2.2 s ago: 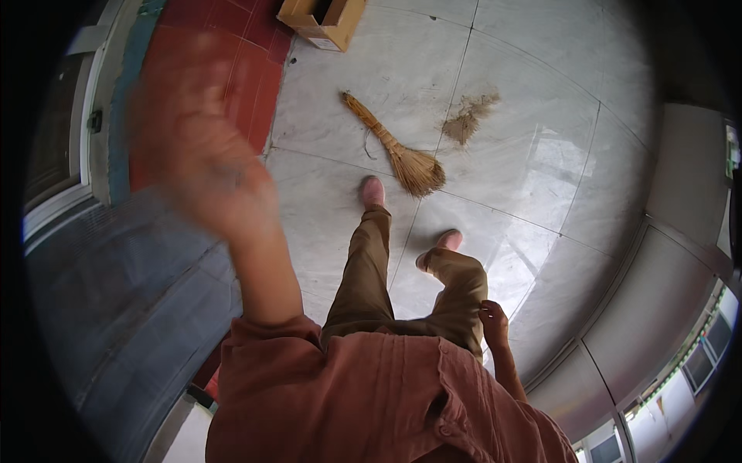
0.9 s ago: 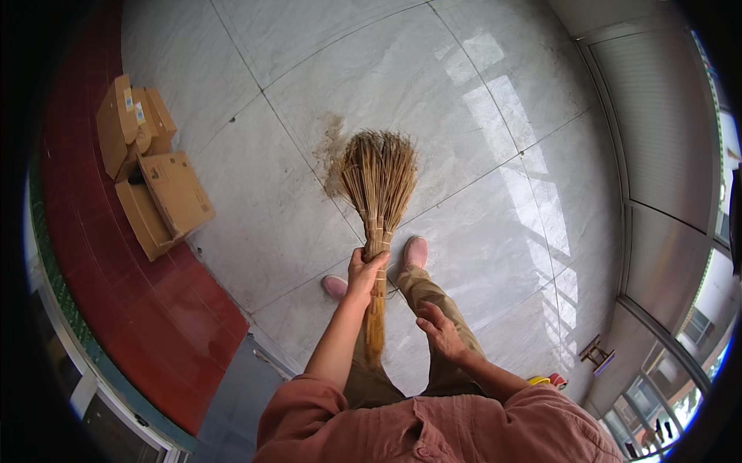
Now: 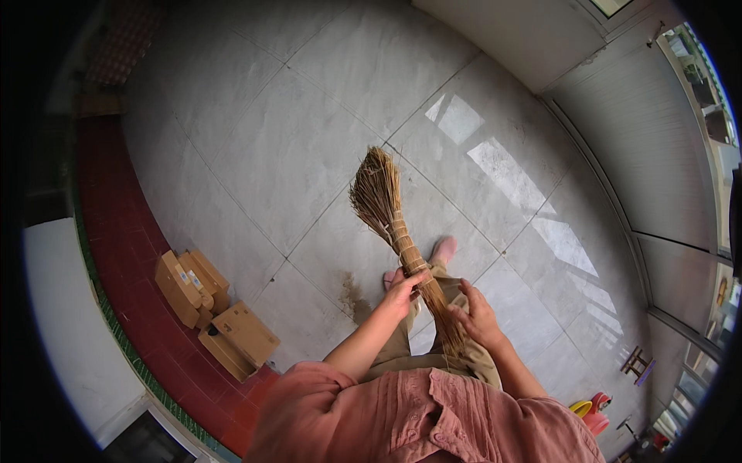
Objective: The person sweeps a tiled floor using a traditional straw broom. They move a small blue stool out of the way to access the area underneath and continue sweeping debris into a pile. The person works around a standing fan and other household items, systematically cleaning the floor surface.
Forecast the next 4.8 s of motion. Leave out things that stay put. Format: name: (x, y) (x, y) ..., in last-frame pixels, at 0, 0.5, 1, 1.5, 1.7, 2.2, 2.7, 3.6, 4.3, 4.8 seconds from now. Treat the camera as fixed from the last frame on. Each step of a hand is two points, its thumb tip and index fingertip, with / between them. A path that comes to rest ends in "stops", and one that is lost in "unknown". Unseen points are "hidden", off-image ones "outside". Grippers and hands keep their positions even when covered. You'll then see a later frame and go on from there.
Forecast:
straw broom: (400, 235) (472, 124) (428, 50) outside outside outside outside outside outside (416, 73)
left hand: (426, 271)/(418, 264) (423, 151)/(420, 151) (370, 89)/(369, 92) (310, 30)/(308, 30) (308, 26)/(304, 22) (280, 12)/(282, 11) (280, 12)/(282, 11) (282, 18)/(282, 19) (282, 19)/(282, 20) (288, 16)/(291, 14)
right hand: (445, 314)/(466, 277) (491, 187)/(501, 166) (446, 79)/(456, 72) outside outside outside (364, 3)/(375, 5) (370, 14)/(380, 13) (342, 26)/(350, 22) (389, 105)/(408, 106)

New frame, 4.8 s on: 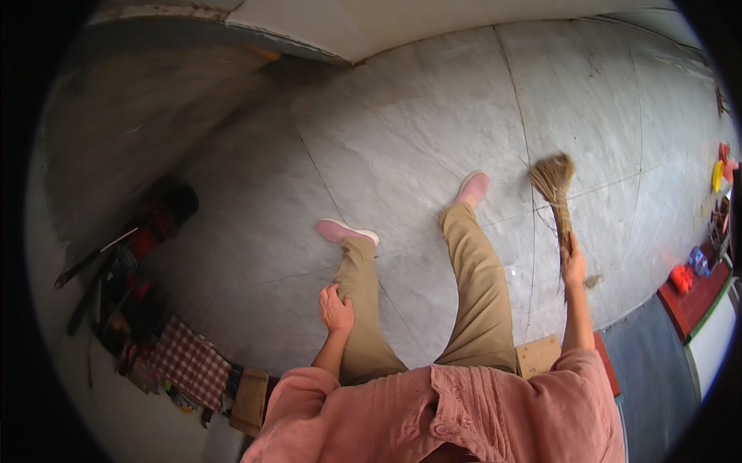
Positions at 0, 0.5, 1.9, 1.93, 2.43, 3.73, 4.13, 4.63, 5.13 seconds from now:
straw broom: (560, 207) (426, 127) (561, 70) (561, 68) (632, 166) (657, 149) (656, 76) (644, 223) (654, 163)
left hand: (347, 295)/(337, 286) (339, 304)/(328, 303) (516, 197)/(507, 196) (518, 196)/(510, 195) (542, 200)/(533, 201) (613, 136)/(601, 98) (624, 132)/(611, 95) (627, 134)/(618, 99) (641, 130)/(634, 94)
right hand: (562, 248)/(571, 229) (473, 169)/(465, 150) (583, 126)/(577, 104) (587, 122)/(581, 102) (626, 205)/(628, 195) (656, 178)/(658, 173) (660, 119)/(661, 109) (640, 238)/(642, 237) (652, 198)/(654, 191)

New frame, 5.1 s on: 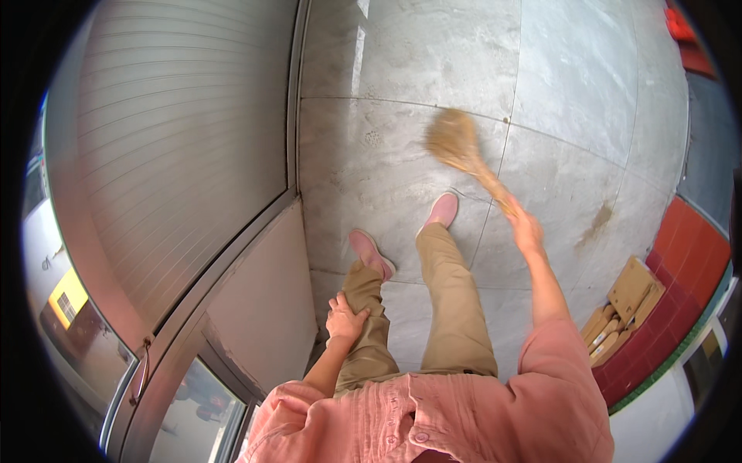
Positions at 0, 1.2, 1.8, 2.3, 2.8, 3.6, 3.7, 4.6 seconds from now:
straw broom: (475, 166) (384, 86) (550, 74) outside outside (529, 9) outside (492, 23)
left hand: (369, 312)/(341, 293) (397, 250)/(368, 227) (389, 180)/(349, 156) (340, 100)/(320, 76) (325, 86)/(310, 71) (321, 93)/(310, 68) (322, 94)/(311, 67) (331, 104)/(323, 71)
right hand: (507, 215)/(507, 195) (448, 133)/(436, 111) (571, 111)/(574, 99) outside outside (538, 44)/(547, 42) (522, 8)/(528, 5) (515, 63)/(509, 79)

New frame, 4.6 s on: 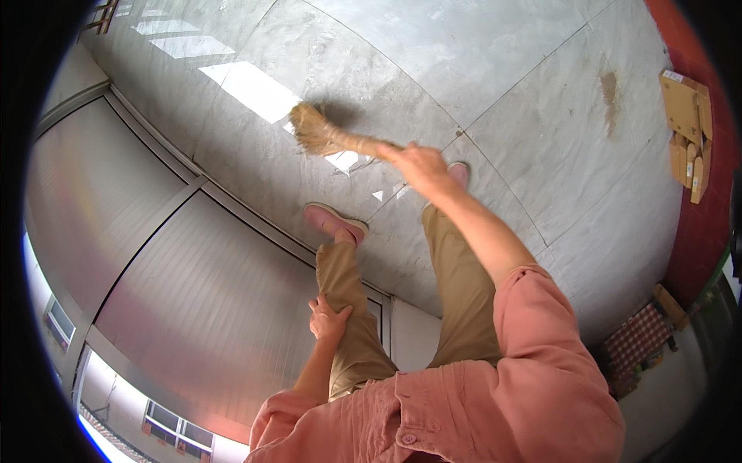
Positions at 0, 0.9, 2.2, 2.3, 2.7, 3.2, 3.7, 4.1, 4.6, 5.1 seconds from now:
straw broom: (344, 141) (504, 145) (596, 55) (604, 77) (560, 122) (621, 151) (586, 162) (580, 223) (636, 174) (620, 184)
left hand: (350, 310)/(324, 295) (426, 301)/(409, 269) (499, 268)/(497, 263) (511, 271)/(510, 267) (523, 271)/(521, 265) (514, 280)/(499, 268) (526, 286)/(515, 279) (528, 285)/(518, 279) (529, 285)/(519, 282) (528, 275)/(514, 267)
right hand: (400, 157)/(413, 156) (552, 182)/(555, 184) (617, 98)/(617, 86) (624, 121)/(624, 111) (592, 177)/(592, 157) (631, 197)/(633, 179) (615, 187)/(612, 180) (608, 245)/(602, 237) (651, 204)/(650, 194) (631, 224)/(636, 210)

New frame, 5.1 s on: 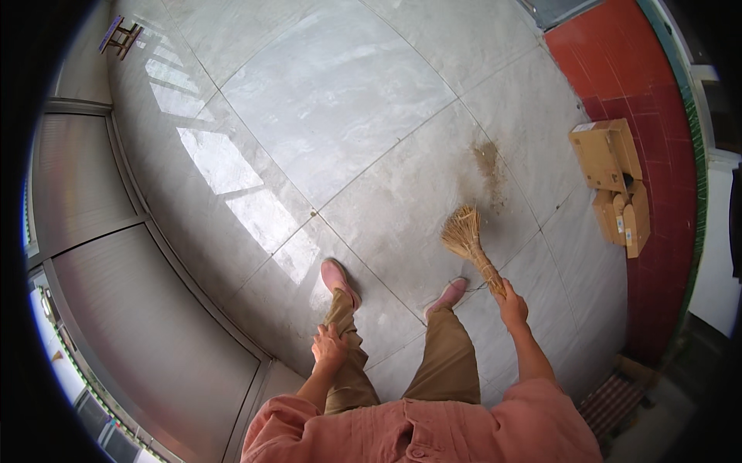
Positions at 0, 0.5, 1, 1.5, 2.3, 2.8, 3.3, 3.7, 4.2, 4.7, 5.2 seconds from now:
straw broom: (475, 251) (308, 145) (514, 151) (526, 116) (511, 142) (544, 160) (557, 213) (543, 210) (510, 203) (479, 163) (392, 88)
left hand: (347, 337)/(334, 327) (340, 320)/(310, 301) (370, 314)/(337, 295) (352, 265)/(312, 245) (351, 250)/(322, 232) (419, 271)/(396, 245) (425, 308)/(394, 283) (440, 328)/(411, 309) (422, 326)/(393, 312) (387, 305)/(361, 299) (328, 228)/(294, 236)
right hand: (495, 294)/(504, 277) (356, 166)/(346, 147) (534, 185)/(539, 173) (536, 147)/(541, 146) (526, 173)/(529, 169) (549, 189)/(549, 189) (563, 243)/(559, 242) (554, 246)/(550, 246) (520, 242)/(525, 228) (501, 193)/(507, 185) (441, 111)/(447, 118)

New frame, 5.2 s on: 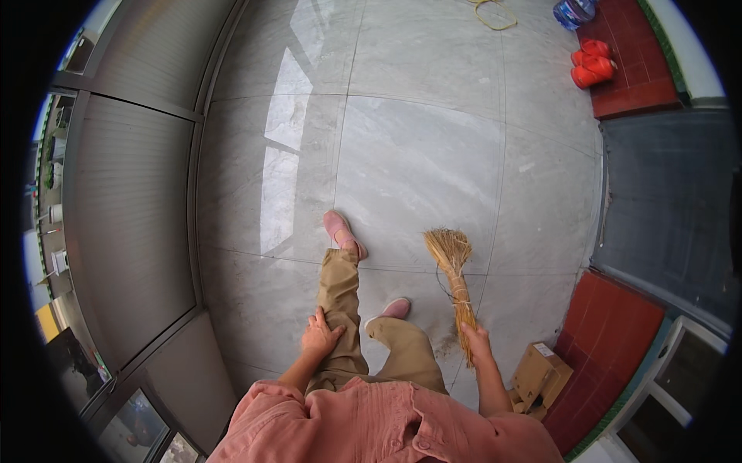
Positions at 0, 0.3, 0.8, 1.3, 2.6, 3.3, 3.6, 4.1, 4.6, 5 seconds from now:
straw broom: (456, 278) (387, 192) (309, 121) outside outside outside (218, 39) (216, 37) (243, 1) outside
left hand: (344, 328)/(318, 307) (325, 284)/(308, 275) (276, 241)/(273, 243) (235, 236)/(239, 250) (254, 45)/(239, 83) (233, 45)/(227, 78) (229, 48)/(222, 81) (193, 24)/(185, 31) outside outside
right hand: (464, 325)/(463, 327) (417, 251)/(423, 251) (347, 113)/(333, 111) outside outside outside (240, 19)/(241, 20) (241, 17)/(242, 18) outside outside

